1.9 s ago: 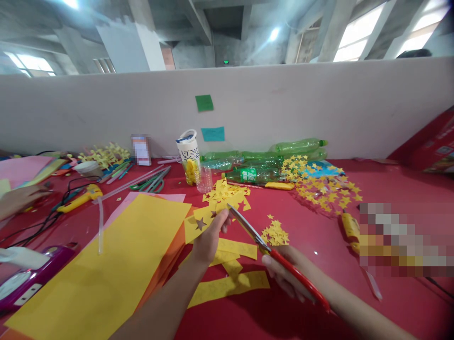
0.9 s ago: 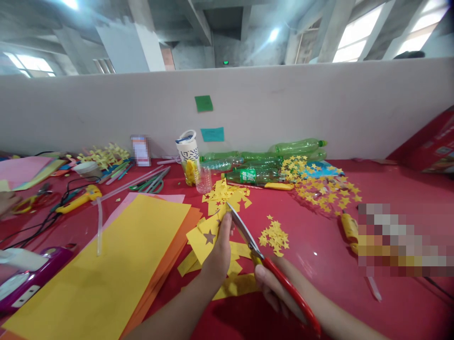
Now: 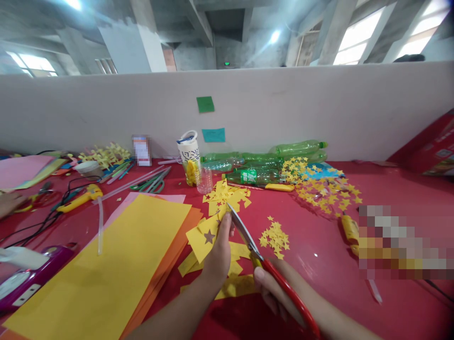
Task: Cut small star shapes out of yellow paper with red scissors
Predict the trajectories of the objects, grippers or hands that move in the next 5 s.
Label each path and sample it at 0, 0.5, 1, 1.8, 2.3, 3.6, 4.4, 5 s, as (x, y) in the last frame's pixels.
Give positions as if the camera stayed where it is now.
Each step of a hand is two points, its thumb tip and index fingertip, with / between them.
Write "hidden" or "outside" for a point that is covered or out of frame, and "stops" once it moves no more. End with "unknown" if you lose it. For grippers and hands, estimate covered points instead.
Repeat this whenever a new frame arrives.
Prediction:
yellow paper piece with star cutouts: (205, 236) (206, 235) (206, 234) (205, 222) (219, 205) stops
left hand: (227, 215)/(235, 227) (229, 215)/(236, 227) (229, 218)/(235, 227) (224, 211)/(227, 217) stops
right hand: (252, 266)/(263, 293) (251, 259)/(260, 289) (249, 258)/(259, 288) (251, 258)/(265, 286) (252, 256)/(265, 282) (258, 261)/(270, 285) (259, 260)/(272, 285) (259, 258)/(271, 284)

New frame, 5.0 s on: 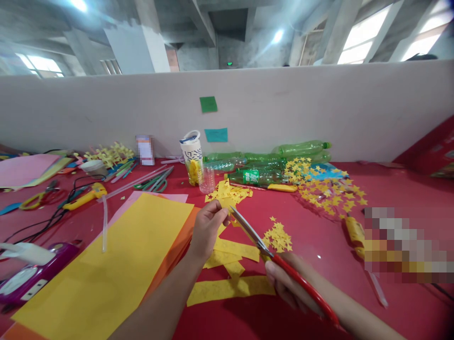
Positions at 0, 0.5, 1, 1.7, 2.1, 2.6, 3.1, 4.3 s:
yellow paper piece with star cutouts: (225, 206) (225, 207) (226, 207) (215, 207) (214, 207) (214, 206) (225, 205) (227, 207)

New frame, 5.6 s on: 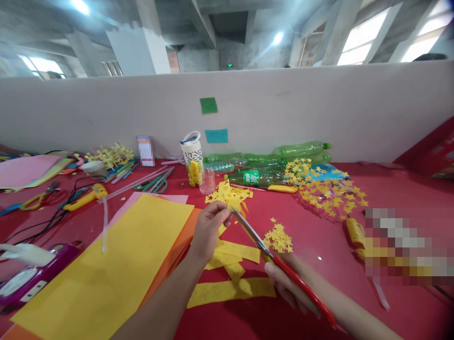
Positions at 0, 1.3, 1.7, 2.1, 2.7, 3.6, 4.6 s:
right hand: (262, 260)/(276, 283) (257, 261)/(278, 283) (258, 258)/(277, 281) (258, 260)/(281, 284) (258, 263)/(279, 283) (258, 258)/(273, 285) (255, 266)/(278, 284)

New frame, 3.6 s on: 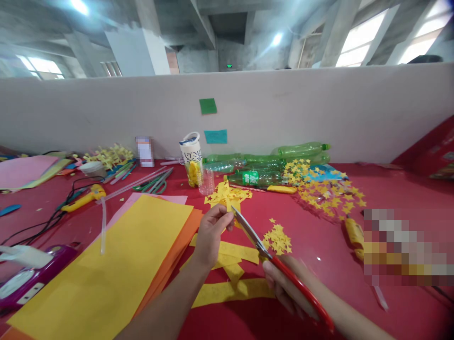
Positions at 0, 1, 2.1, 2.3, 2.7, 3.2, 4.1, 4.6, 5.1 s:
left hand: (232, 213)/(230, 221) (225, 211)/(226, 214) (225, 209)/(226, 212) (226, 209)/(226, 212) (228, 209)/(229, 217) (227, 210)/(227, 217) (227, 210)/(227, 219) (223, 209)/(223, 215) (227, 210)/(227, 217)
right hand: (257, 258)/(272, 286) (254, 267)/(277, 285) (256, 263)/(277, 286) (256, 263)/(276, 285) (253, 266)/(277, 283) (257, 266)/(278, 288) (255, 266)/(277, 286) (255, 269)/(279, 285) (261, 263)/(280, 291)

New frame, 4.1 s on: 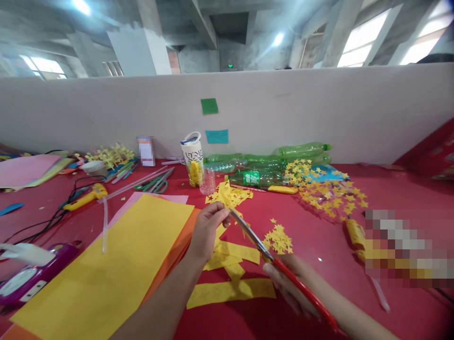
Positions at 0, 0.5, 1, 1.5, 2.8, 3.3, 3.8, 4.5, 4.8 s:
red-handled scissors: (274, 261) (273, 261) (274, 261) (273, 261) (287, 230) (318, 211) (314, 213) (308, 216) (293, 214)
yellow paper piece with star cutouts: (228, 208) (226, 204) (233, 204) (233, 205) (235, 213) (255, 212) (235, 170) hidden hidden
long yellow paper strip: hidden hidden hidden hidden hidden hidden hidden (233, 229) (228, 218)
left hand: (228, 210)/(228, 218) (225, 209)/(225, 215) (228, 210)/(229, 217) (232, 212)/(232, 221) (228, 206)/(229, 216) (263, 225)/(271, 228) (231, 186)/(239, 182) (227, 228)/(226, 231) (220, 224)/(221, 225)
right hand: (256, 266)/(278, 286) (256, 269)/(281, 286) (262, 263)/(281, 292) (262, 264)/(275, 291) (278, 229)/(284, 257) (308, 206)/(304, 225) (304, 207)/(302, 226) (292, 215)/(298, 230) (282, 220)/(295, 227)

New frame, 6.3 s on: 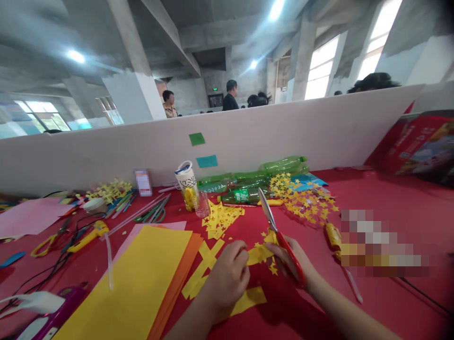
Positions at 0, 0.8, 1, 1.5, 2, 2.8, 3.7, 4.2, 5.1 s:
red-handled scissors: (278, 236) (273, 241) (282, 234) (271, 243) (271, 247) (263, 264) stops
long yellow paper strip: (255, 255) (249, 258) (243, 242) (233, 255) (229, 266) (192, 265) (188, 246) (188, 245) (186, 238)
left hand: (246, 266)/(251, 264) (245, 254)/(244, 256) (240, 257)/(244, 256) (258, 263)/(261, 262) (255, 253)/(259, 273) (222, 230)/(228, 246) (222, 234)/(226, 245) stops
right hand: (263, 243)/(274, 252) (262, 250)/(269, 255) (269, 241)/(275, 254) (259, 254)/(268, 271) (258, 255)/(268, 262) (255, 274)/(274, 279) (253, 278)/(272, 289) (256, 270)/(268, 291) (255, 274)/(271, 289)

